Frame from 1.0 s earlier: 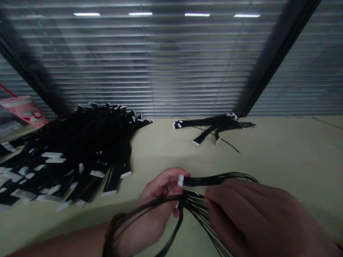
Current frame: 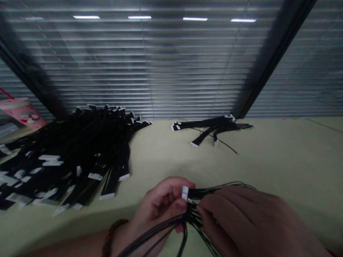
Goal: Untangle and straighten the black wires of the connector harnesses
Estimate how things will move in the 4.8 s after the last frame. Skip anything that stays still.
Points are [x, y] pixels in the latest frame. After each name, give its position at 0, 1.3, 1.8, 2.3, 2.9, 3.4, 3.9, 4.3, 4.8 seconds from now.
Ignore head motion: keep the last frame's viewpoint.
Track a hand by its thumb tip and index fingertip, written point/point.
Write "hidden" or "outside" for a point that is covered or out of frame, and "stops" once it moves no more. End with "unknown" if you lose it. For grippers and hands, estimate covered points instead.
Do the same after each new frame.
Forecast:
black wire harness with white connectors: [189, 211] [170, 175] [182, 197] [181, 197] [183, 205] [182, 198] [183, 198] [184, 201] [183, 197]
left hand: [191, 199]/[195, 191] [169, 170]/[168, 157] [180, 183]/[184, 178] [178, 185]/[182, 177] [184, 195]/[189, 191] [183, 187]/[186, 181] [182, 188]/[185, 182] [185, 190]/[187, 184] [182, 180]/[182, 174]
right hand: [211, 206]/[210, 226] [221, 223]/[232, 245] [199, 203]/[207, 226] [198, 217]/[187, 219] [193, 217]/[182, 214] [190, 205]/[191, 220] [198, 208]/[197, 227] [199, 215]/[194, 225] [281, 154]/[270, 191]

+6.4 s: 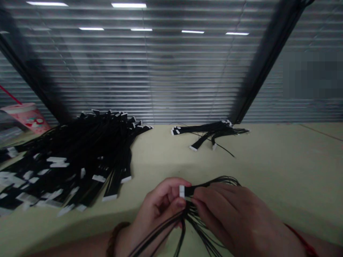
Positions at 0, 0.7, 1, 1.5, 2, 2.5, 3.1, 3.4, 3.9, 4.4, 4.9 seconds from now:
black wire harness with white connectors: [189, 208] [185, 198] [185, 198] [186, 195] [186, 200] [186, 201] [187, 203] [187, 204] [188, 209] [180, 188] [181, 196]
left hand: [188, 197]/[191, 190] [185, 187]/[182, 177] [184, 184]/[183, 176] [185, 186]/[182, 175] [182, 188]/[184, 178] [182, 189]/[185, 180] [183, 193]/[187, 184] [182, 192]/[187, 183] [186, 199]/[191, 190] [178, 184]/[176, 170] [181, 187]/[180, 178]
right hand: [200, 201]/[200, 212] [206, 214]/[201, 227] [200, 199]/[201, 206] [216, 182]/[219, 188] [204, 199]/[205, 212] [206, 203]/[210, 222] [206, 205]/[212, 227] [211, 205]/[211, 221] [208, 205]/[206, 218] [252, 221]/[251, 240] [193, 211]/[195, 229]

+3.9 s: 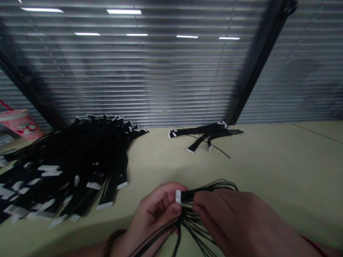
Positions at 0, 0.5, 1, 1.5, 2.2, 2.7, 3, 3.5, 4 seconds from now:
black wire harness with white connectors: [184, 214] [176, 192] [178, 200] [181, 205] [179, 202] [178, 200] [179, 202] [181, 206] [180, 204]
left hand: [182, 204]/[187, 194] [174, 188]/[172, 174] [177, 191]/[176, 182] [179, 194]/[182, 188] [178, 191]/[179, 184] [176, 187]/[176, 181] [178, 190]/[179, 183] [180, 195]/[183, 187] [181, 192]/[181, 185]
right hand: [204, 208]/[202, 222] [248, 222]/[247, 242] [189, 215]/[192, 233] [191, 218]/[195, 228] [190, 210]/[190, 225] [191, 210]/[188, 224] [190, 215]/[186, 227] [191, 214]/[189, 222] [191, 217]/[185, 220]

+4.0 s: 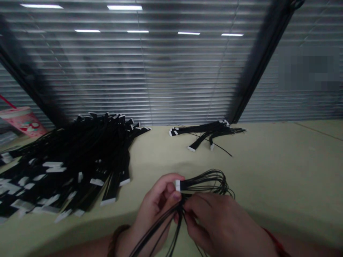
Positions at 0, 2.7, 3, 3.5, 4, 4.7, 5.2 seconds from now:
black wire harness with white connectors: [183, 201] [182, 195] [181, 203] [184, 206] [185, 206] [187, 211] [183, 198]
left hand: [183, 189]/[184, 183] [182, 185]/[180, 175] [181, 193]/[180, 180] [180, 196]/[185, 186] [181, 194]/[185, 186] [185, 200]/[190, 193] [184, 190]/[182, 180]
right hand: [193, 213]/[188, 217] [242, 166]/[237, 182] [214, 204]/[202, 210] [215, 220]/[199, 216] [197, 216]/[199, 212] [201, 212]/[198, 225] [207, 216]/[203, 227]

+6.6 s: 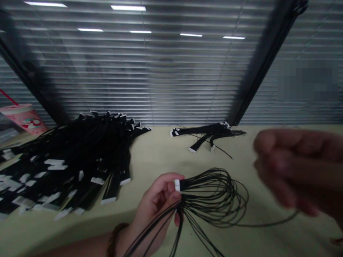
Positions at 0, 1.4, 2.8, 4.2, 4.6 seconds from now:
black wire harness with white connectors: [185, 201] [187, 203] [180, 198] [179, 191] [180, 196]
left hand: [182, 189]/[184, 182] [184, 195]/[187, 186] [177, 186]/[179, 180] [179, 181]/[177, 174] [177, 184]/[177, 177]
right hand: [255, 156]/[245, 174] [202, 198]/[203, 210] [190, 211]/[186, 224] [246, 144]/[241, 161] [243, 188]/[238, 193]

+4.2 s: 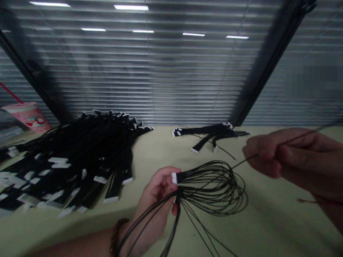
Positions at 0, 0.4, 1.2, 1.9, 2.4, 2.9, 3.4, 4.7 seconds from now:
black wire harness with white connectors: [183, 192] [184, 196] [185, 202] [186, 204] [189, 209] [192, 213] [192, 211] [187, 199]
left hand: [183, 182]/[180, 175] [180, 185]/[181, 178] [183, 192]/[185, 182] [181, 191]/[185, 183] [185, 201]/[188, 189] [188, 206]/[191, 192] [190, 199]/[192, 192] [184, 187]/[184, 180]
right hand: [254, 145]/[247, 162] [249, 190]/[244, 195] [219, 206]/[211, 209] [220, 204]/[217, 220] [217, 211]/[208, 214] [216, 209]/[208, 221] [206, 215]/[202, 224] [284, 136]/[245, 164]

